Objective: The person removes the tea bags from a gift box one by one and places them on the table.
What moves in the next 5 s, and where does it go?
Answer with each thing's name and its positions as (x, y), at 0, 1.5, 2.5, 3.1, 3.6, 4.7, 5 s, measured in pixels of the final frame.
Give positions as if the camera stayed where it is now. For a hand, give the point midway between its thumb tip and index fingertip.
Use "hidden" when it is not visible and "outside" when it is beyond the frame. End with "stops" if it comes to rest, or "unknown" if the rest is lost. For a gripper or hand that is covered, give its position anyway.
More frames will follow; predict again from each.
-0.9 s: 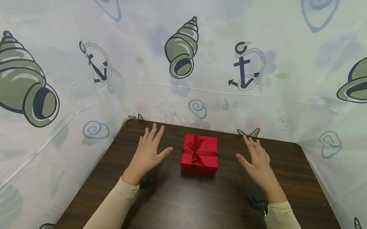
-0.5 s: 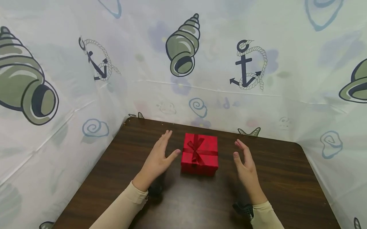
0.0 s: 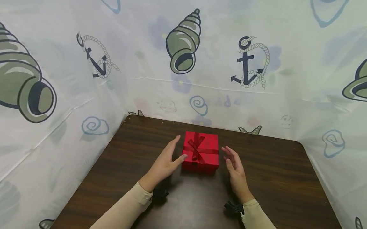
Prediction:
red gift box lid with ribbon bow: (201, 149) (202, 149) (202, 146) (203, 145) (204, 144) (173, 136) (163, 133)
left hand: (179, 146) (181, 152) (181, 151) (181, 150) (180, 150) (147, 144) (136, 141)
right hand: (221, 153) (213, 158) (215, 156) (215, 156) (216, 157) (188, 152) (177, 149)

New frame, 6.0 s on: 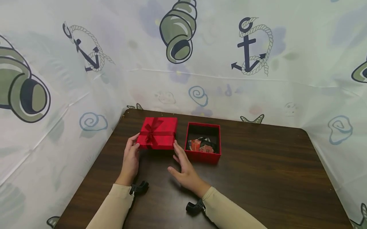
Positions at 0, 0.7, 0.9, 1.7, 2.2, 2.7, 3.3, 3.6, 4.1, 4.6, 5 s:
red gift box lid with ribbon bow: (158, 133) (159, 138) stops
left hand: (134, 138) (140, 141) (142, 142) (145, 143) (146, 143) (146, 143) (171, 136) (189, 132) (191, 136) stops
right hand: (166, 155) (166, 158) (166, 158) (165, 160) (163, 163) (191, 142) (208, 131) (206, 132) (203, 134) (201, 135) (196, 134)

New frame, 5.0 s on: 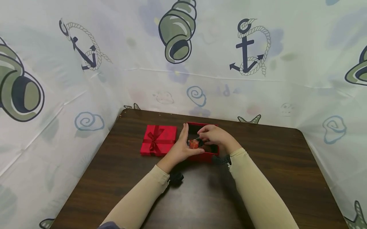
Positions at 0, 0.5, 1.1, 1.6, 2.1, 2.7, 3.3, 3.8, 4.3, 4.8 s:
orange and black tea bag: (194, 144) (194, 144) (194, 143) (196, 133) (199, 129) (199, 125) (219, 132) (240, 134) (247, 136) (242, 139)
right hand: (195, 134) (190, 138) (191, 140) (194, 129) (199, 126) (200, 125) (217, 136) (237, 139) (249, 136) (241, 138)

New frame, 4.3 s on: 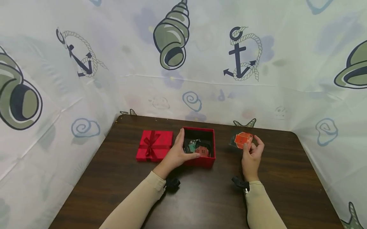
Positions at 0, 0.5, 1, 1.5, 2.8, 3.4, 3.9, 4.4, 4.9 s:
right hand: (244, 139) (236, 141) (233, 142) (231, 143) (228, 146) (229, 145) (234, 143) (222, 135) (199, 133)

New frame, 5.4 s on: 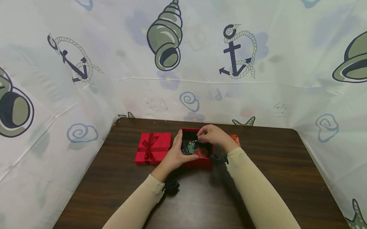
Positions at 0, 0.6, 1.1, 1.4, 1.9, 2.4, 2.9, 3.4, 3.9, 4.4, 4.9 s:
red and black tea bag: (202, 151) (202, 151) (202, 151) (202, 151) (201, 152) (193, 149) (193, 142) (198, 143) (199, 142) (216, 150) (240, 144)
right hand: (193, 137) (192, 140) (192, 141) (192, 142) (191, 147) (190, 139) (194, 131) (198, 135) (201, 142) (218, 141) (232, 145)

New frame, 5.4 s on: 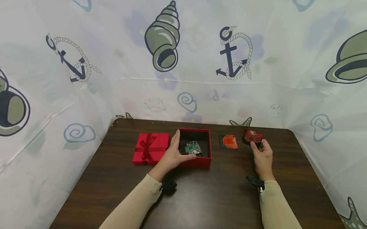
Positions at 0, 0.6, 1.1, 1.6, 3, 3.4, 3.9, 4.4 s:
right hand: (247, 141) (250, 141) (245, 143) (241, 144) (254, 141) (239, 132) (213, 127) (192, 127)

